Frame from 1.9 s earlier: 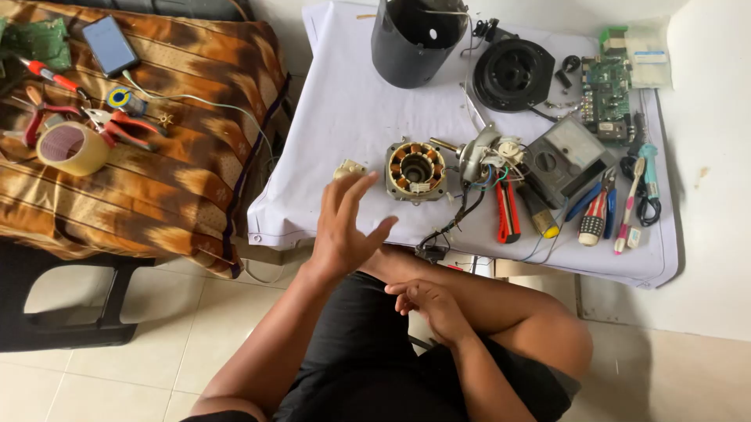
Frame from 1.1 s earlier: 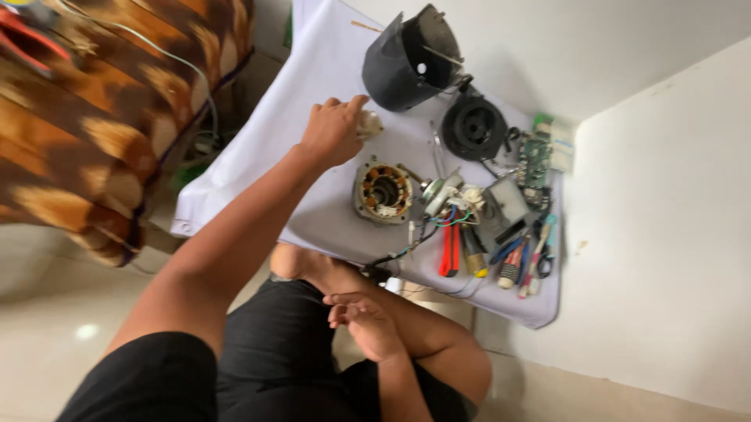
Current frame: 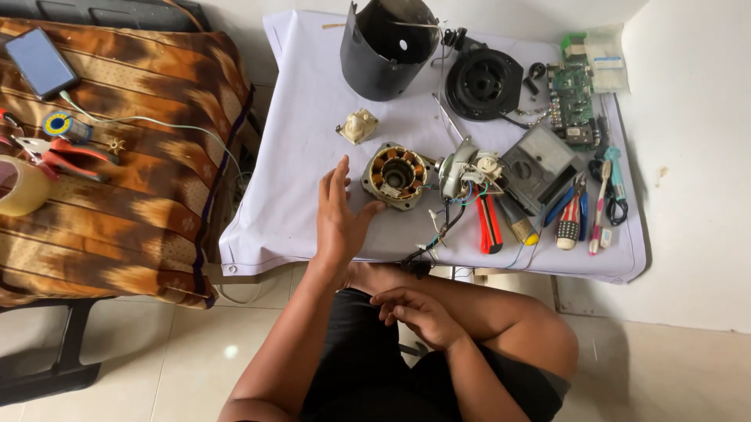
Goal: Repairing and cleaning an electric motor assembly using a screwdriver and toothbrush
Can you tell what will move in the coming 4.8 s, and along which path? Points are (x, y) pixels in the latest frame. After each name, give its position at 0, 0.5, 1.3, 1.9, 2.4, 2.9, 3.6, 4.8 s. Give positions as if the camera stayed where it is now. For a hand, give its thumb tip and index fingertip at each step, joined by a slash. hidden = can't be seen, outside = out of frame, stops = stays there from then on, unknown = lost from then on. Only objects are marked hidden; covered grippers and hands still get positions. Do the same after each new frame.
motor stator with copper coils: (397, 176) (397, 176) (396, 176) (400, 176) (400, 176) (403, 177) (384, 186) (381, 181)
grey metal motor end housing with wires: (462, 169) (462, 169) (465, 172) (462, 173) (462, 173) (463, 176) (445, 188) (459, 182)
left hand: (379, 206)/(344, 159) (387, 208)/(366, 169) (387, 211)/(370, 173) (388, 206)/(373, 175) (413, 228)/(388, 127) (405, 215)/(404, 122) (411, 224)/(380, 137) (455, 191)/(449, 160)
right hand: (393, 311)/(377, 298) (492, 236)/(484, 233) (462, 207)/(452, 217) (454, 211)/(449, 222) (455, 215)/(450, 223) (452, 215)/(449, 228) (423, 227)/(431, 223) (436, 230)/(447, 217)

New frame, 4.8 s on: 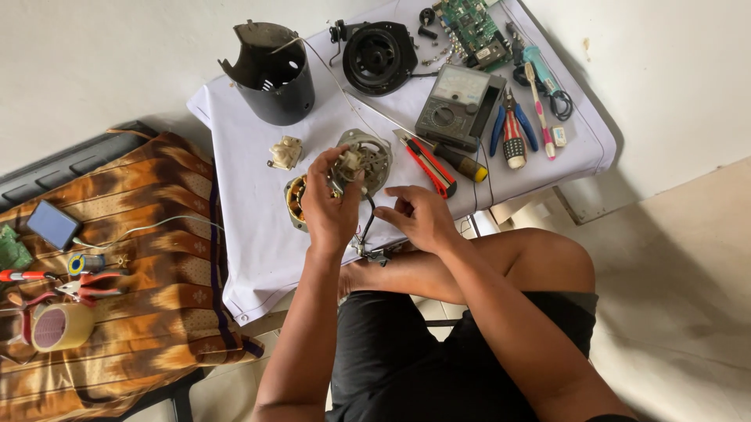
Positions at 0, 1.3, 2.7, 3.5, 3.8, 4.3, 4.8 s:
grey metal motor end housing with wires: (361, 164) (355, 167) (352, 168) (370, 175) (370, 177) (361, 176) (377, 170)
pink and white toothbrush: (540, 110) (540, 110) (540, 110) (545, 95) (492, 113) (426, 149) (436, 151)
left hand: (361, 173)/(336, 151) (345, 195)/(331, 175) (354, 198)/(327, 174) (377, 205)/(344, 171) (368, 201)/(350, 169) (368, 199)/(354, 178) (378, 179)/(371, 175)
right hand: (379, 212)/(388, 195) (427, 176)/(426, 169) (428, 176)/(425, 168) (545, 100)/(543, 92) (495, 120)/(489, 109) (425, 149)/(418, 146) (434, 152)/(428, 145)

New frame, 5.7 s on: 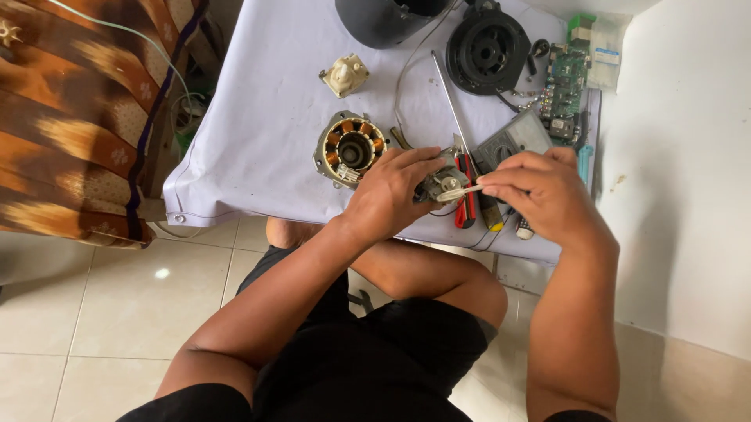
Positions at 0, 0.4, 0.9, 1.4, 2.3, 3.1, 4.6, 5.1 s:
pink and white toothbrush: (481, 188) (492, 180) (509, 166) (482, 164) (506, 179) (470, 219) (521, 223) (511, 229)
left hand: (440, 206)/(445, 160) (432, 202)/(442, 163) (426, 199)/(437, 164) (430, 199)/(443, 158) (431, 201)/(441, 146) stops
right hand: (487, 186)/(480, 180) (493, 182)/(491, 174) (504, 172)/(504, 165) (479, 167)/(478, 161) (502, 181)/(502, 174) (459, 225)/(467, 220) (505, 219)/(507, 211) (484, 225)/(488, 220)

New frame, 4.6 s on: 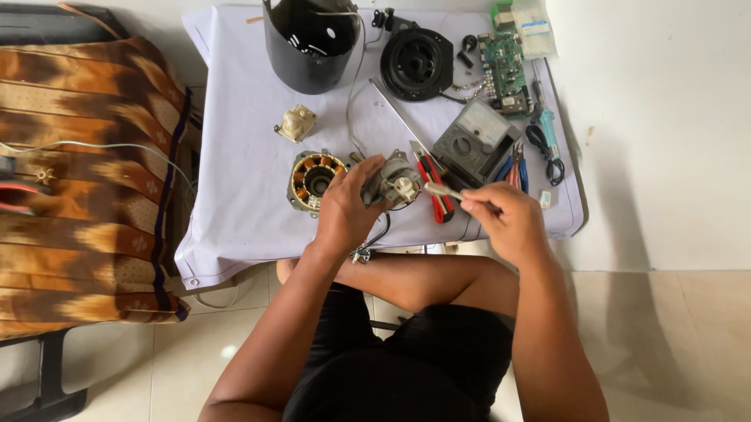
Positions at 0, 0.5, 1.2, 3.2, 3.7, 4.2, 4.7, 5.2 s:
grey metal motor end housing with wires: (395, 181) (397, 182) (396, 181) hidden hidden hidden (377, 169) (391, 174)
pink and white toothbrush: (465, 198) (449, 207) (453, 186) hidden hidden hidden (377, 239) (406, 225)
right hand: (465, 201)/(463, 193) (446, 212)/(448, 207) (454, 185)/(454, 181) unknown

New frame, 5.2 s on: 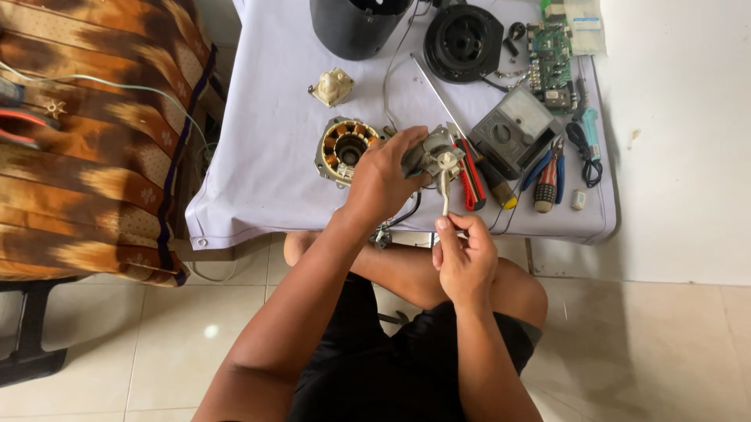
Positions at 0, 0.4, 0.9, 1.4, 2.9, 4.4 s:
pink and white toothbrush: (446, 212) (454, 215) (469, 208) (483, 209) (446, 228) (470, 201)
right hand: (442, 223)/(440, 222) (450, 220)/(453, 218) (468, 216)/(471, 213) (482, 219)/(481, 216) (447, 218)/(441, 220) (469, 206)/(466, 209)

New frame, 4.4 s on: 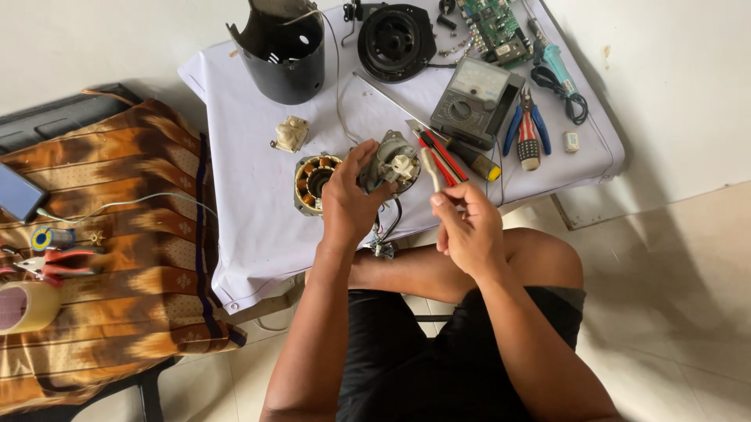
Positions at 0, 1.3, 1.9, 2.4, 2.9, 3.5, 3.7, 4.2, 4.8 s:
grey metal motor end housing with wires: (392, 164) (391, 165) (391, 163) (388, 164) (395, 166) (397, 167) (396, 174) (388, 179) (390, 175)
pink and white toothbrush: (439, 191) (434, 188) (432, 204) (433, 209) (451, 217) (438, 221) (436, 219) (418, 209) (420, 195)
left hand: (397, 187)/(373, 141) (398, 185)/(374, 141) (398, 186)/(374, 141) (395, 188)/(373, 142) (414, 190)/(367, 131) (407, 186)/(378, 130) (396, 197)/(371, 141) (384, 206)/(361, 159) (392, 203)/(364, 160)
right hand: (438, 196)/(440, 200) (433, 197)/(437, 195) (438, 215)/(438, 213) (432, 220)/(431, 223) (451, 218)/(450, 218) (435, 226)/(439, 222) (437, 224)/(437, 217) (420, 214)/(420, 204) (415, 200)/(416, 194)

